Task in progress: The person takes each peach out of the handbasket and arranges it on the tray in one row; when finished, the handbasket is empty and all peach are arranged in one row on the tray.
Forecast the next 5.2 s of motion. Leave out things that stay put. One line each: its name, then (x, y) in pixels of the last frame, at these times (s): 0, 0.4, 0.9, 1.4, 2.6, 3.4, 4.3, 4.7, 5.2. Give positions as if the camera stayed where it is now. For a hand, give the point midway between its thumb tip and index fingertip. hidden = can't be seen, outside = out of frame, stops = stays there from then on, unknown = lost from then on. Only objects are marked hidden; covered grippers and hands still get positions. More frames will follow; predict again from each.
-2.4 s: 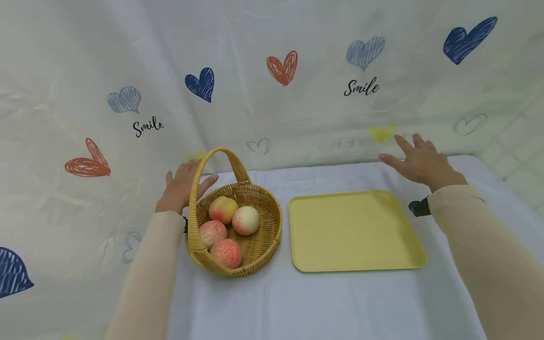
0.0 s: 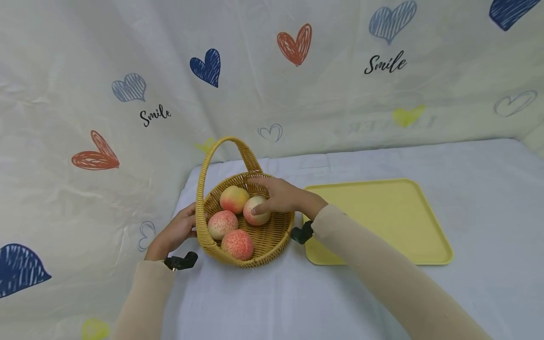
cream and pink peach: (257, 212) (256, 211) (256, 211) (257, 212) (260, 212) (275, 196) (301, 187) (311, 196) (314, 204)
right hand: (257, 197) (256, 207) (258, 212) (259, 213) (262, 213) (278, 194) (304, 184) (314, 193) (316, 200)

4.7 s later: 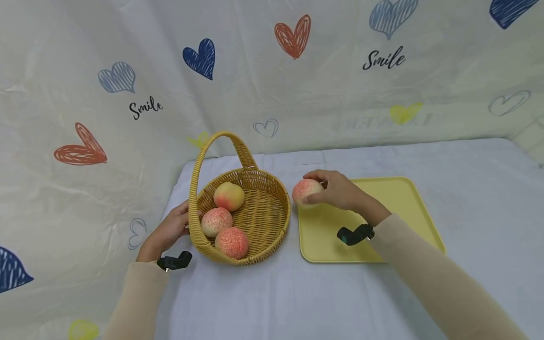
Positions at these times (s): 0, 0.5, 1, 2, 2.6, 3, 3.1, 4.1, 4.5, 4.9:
cream and pink peach: (308, 194) (310, 201) (311, 205) (311, 206) (312, 207) (312, 206) (312, 207) (307, 202) stops
right hand: (311, 190) (313, 197) (314, 199) (318, 199) (317, 201) (317, 201) (317, 201) (309, 185) (273, 178) (247, 182)

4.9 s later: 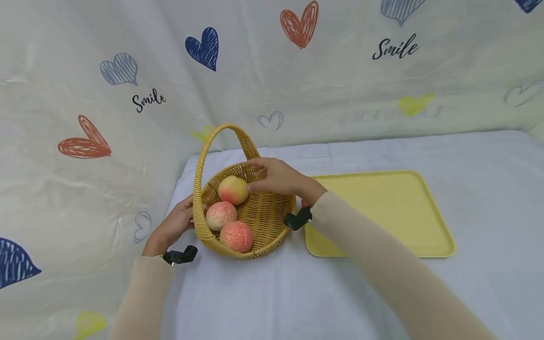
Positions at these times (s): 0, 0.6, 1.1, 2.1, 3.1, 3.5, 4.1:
yellow peach with red blush: (233, 190) (233, 191) (235, 189) (241, 192) (249, 193) (253, 194) (256, 189)
right hand: (252, 176) (237, 186) (238, 186) (245, 187) (252, 192) (256, 195) (259, 189)

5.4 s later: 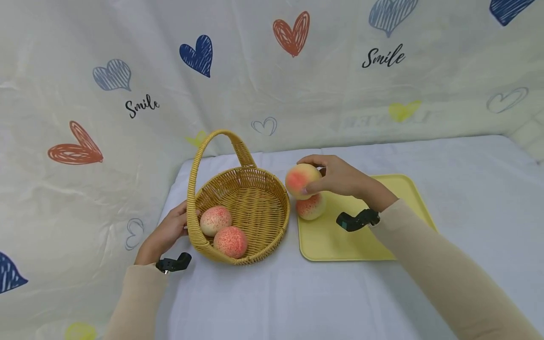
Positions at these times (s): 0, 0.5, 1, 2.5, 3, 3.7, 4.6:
yellow peach with red blush: (303, 181) (323, 186) (338, 190) (343, 199) stops
right hand: (308, 178) (328, 183) (345, 187) (349, 195) stops

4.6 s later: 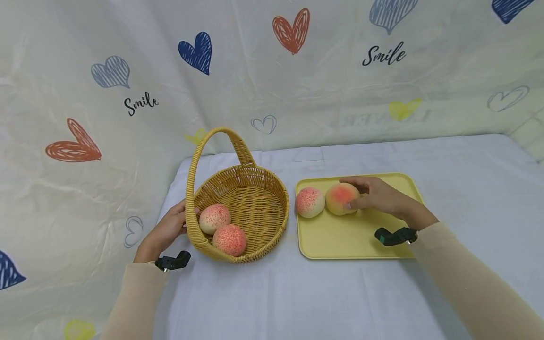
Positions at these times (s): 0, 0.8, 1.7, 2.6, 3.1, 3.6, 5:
red speckled peach: (230, 240) (230, 240) (230, 240) (229, 239) (237, 240) (238, 238) (238, 231)
right hand: (350, 193) (328, 166) (237, 219) (232, 240) (240, 240) (235, 234) (240, 233)

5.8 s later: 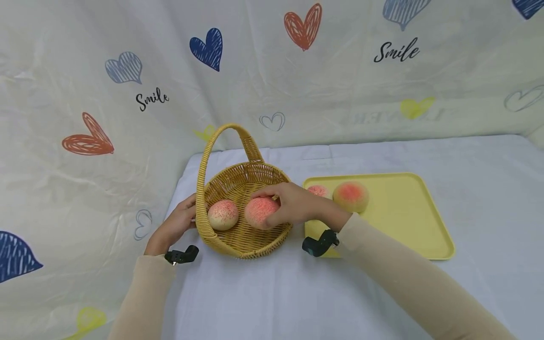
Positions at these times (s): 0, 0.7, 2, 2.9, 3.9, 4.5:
red speckled peach: (262, 212) (286, 196) (352, 177) (381, 180) (384, 191) (386, 193)
right hand: (265, 213) (291, 194) (358, 171) (388, 174) (391, 186) (391, 187)

